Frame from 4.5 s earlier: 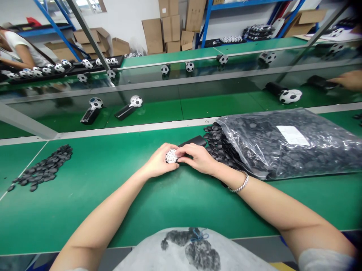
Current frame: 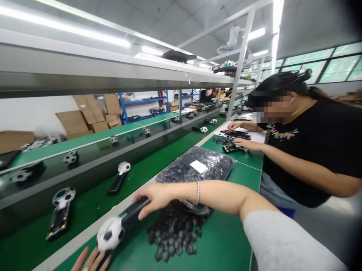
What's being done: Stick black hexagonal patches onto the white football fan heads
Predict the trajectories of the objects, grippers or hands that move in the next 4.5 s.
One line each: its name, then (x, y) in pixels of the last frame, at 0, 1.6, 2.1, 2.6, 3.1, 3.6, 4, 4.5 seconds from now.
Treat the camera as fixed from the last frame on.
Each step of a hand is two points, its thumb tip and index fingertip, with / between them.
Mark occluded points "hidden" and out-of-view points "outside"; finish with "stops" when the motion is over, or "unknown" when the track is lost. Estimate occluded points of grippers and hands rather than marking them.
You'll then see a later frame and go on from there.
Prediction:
football fan with black handle: (122, 224) (153, 161) stops
clear plastic bag of black patches: (195, 172) (195, 172) (195, 172) (195, 172) (199, 179) (201, 176) (200, 174) (200, 177)

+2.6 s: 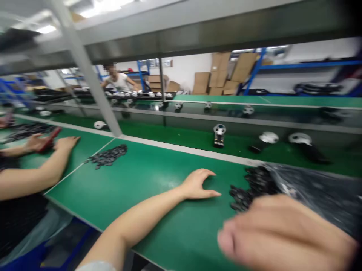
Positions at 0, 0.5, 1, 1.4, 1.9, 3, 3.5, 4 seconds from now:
clear plastic bag of black patches: (320, 194) outside outside outside outside (277, 173) stops
pile of black hexagonal patches: (252, 188) (271, 208) (251, 205) (262, 211) (270, 217) (247, 189) (251, 188) (249, 191)
left hand: (218, 197)/(215, 176) (263, 227)/(254, 186) (262, 169)/(255, 159) (266, 188)/(264, 174) (273, 200)/(271, 183) (229, 205)/(230, 184) (227, 202)/(229, 192) (222, 196)/(226, 195)

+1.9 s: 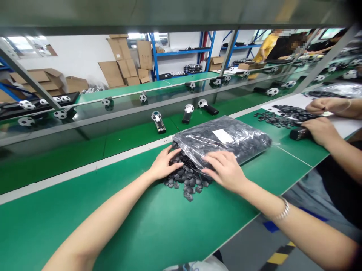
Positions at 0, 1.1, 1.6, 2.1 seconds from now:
clear plastic bag of black patches: (223, 143) (174, 146) stops
pile of black hexagonal patches: (187, 177) (171, 165) (175, 161) (173, 165)
left hand: (183, 164)/(181, 150) (161, 190)/(158, 170) (161, 188)/(160, 177) (155, 185)/(158, 182)
right hand: (204, 169)/(204, 159) (161, 201)/(161, 178) (172, 184)/(164, 174) (173, 186)/(167, 179)

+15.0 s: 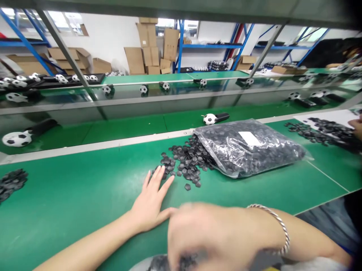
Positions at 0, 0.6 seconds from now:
left hand: (174, 209)/(173, 178) (178, 173)/(177, 158)
right hand: outside/(169, 266) (186, 161)/(184, 157)

